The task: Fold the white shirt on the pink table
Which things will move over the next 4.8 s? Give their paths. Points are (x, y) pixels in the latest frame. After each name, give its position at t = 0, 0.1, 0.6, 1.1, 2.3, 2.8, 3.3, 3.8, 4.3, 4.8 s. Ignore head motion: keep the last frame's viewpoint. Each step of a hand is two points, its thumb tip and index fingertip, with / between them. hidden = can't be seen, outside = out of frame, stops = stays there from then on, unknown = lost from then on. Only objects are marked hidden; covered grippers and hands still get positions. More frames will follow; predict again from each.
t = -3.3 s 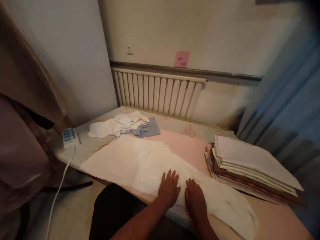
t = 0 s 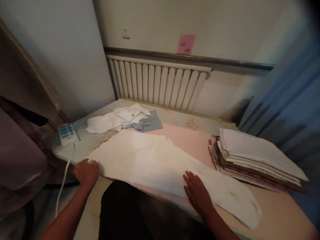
white shirt: (164, 167) (164, 167) (164, 167) (164, 167) (170, 166) (165, 164) (145, 160) (140, 160) stops
left hand: (95, 161)/(91, 160) (118, 159)/(114, 152) (166, 175)/(168, 165) (167, 175)/(169, 166) (176, 177)/(179, 168) (187, 185)/(190, 175) (161, 172)/(163, 164) (140, 162)/(144, 166) (140, 161)/(140, 161) (133, 163)/(133, 161)
right hand: (186, 186)/(183, 176) (187, 186)/(183, 175) (195, 195)/(192, 183) (212, 220)/(208, 208) (215, 190)/(211, 180) (207, 191)/(209, 182) (163, 188)/(163, 179) (158, 193)/(161, 178) (158, 193)/(160, 174) unknown

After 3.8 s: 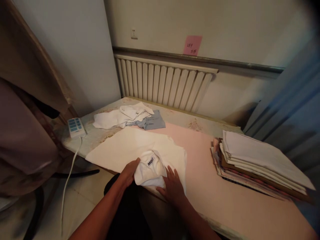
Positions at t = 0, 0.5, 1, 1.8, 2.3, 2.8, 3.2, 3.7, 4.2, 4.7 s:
left hand: (142, 158)/(145, 162) (142, 157)/(142, 157) (135, 158)/(135, 156) (136, 166)/(138, 156) (134, 165)/(136, 158) (136, 158)/(134, 162) (137, 166)/(137, 164) (137, 161)/(136, 162) (136, 164)/(134, 162) (142, 157)/(145, 148)

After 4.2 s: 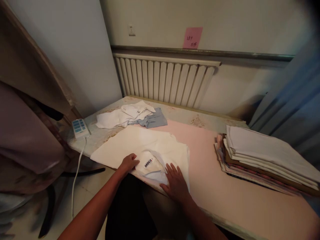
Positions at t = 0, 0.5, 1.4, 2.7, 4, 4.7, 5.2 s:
left hand: (139, 162)/(137, 160) (145, 155)/(146, 146) (146, 155)/(145, 160) (152, 165)/(151, 153) (153, 171)/(152, 172) (144, 170)/(149, 166) (138, 161)/(139, 161)
right hand: (162, 184)/(164, 169) (162, 184)/(164, 167) (161, 185)/(163, 168) (162, 185)/(163, 169) (162, 184)/(163, 169) (156, 190)/(156, 172) (157, 188)/(157, 172)

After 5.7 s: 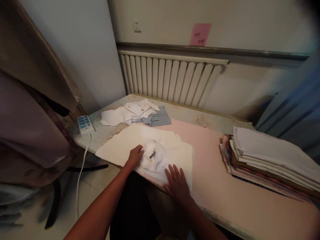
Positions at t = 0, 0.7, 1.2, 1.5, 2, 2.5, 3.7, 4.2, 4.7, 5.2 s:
white shirt: (149, 151) (148, 150) (148, 150) (149, 151) (148, 149) (148, 149) (148, 149) (148, 152) (166, 155) (171, 158)
left hand: (143, 152)/(144, 153) (142, 154)/(143, 154) (140, 154)/(142, 155) (140, 155)/(141, 155) (158, 154)/(161, 147) (173, 168)/(176, 158) (173, 167)/(176, 158) (173, 167)/(176, 158) (196, 173)/(195, 163) (200, 174)/(196, 163)
right hand: (165, 183)/(165, 169) (174, 183)/(177, 169) (178, 188)/(181, 175) (179, 188)/(183, 175) (179, 187)/(181, 175) (176, 171)/(173, 161) (191, 157)/(193, 153) (186, 161)/(186, 163) (207, 168)/(205, 169) (217, 172)/(218, 165)

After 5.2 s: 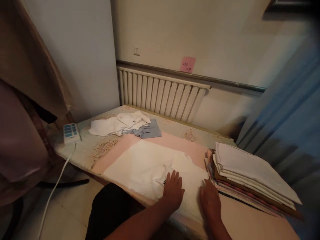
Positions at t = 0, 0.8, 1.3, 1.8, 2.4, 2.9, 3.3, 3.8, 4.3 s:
left hand: (185, 189)/(182, 177) (171, 182)/(169, 171) (171, 182)/(169, 172) (169, 183)/(168, 172) (169, 184)/(167, 172) (168, 184)/(167, 172) (152, 178)/(151, 170) unknown
right hand: (201, 187)/(202, 180) (186, 191)/(186, 182) (186, 190)/(187, 182) (187, 190)/(187, 182) (187, 191)/(187, 182) (173, 197)/(172, 185) (168, 203)/(168, 189) stops

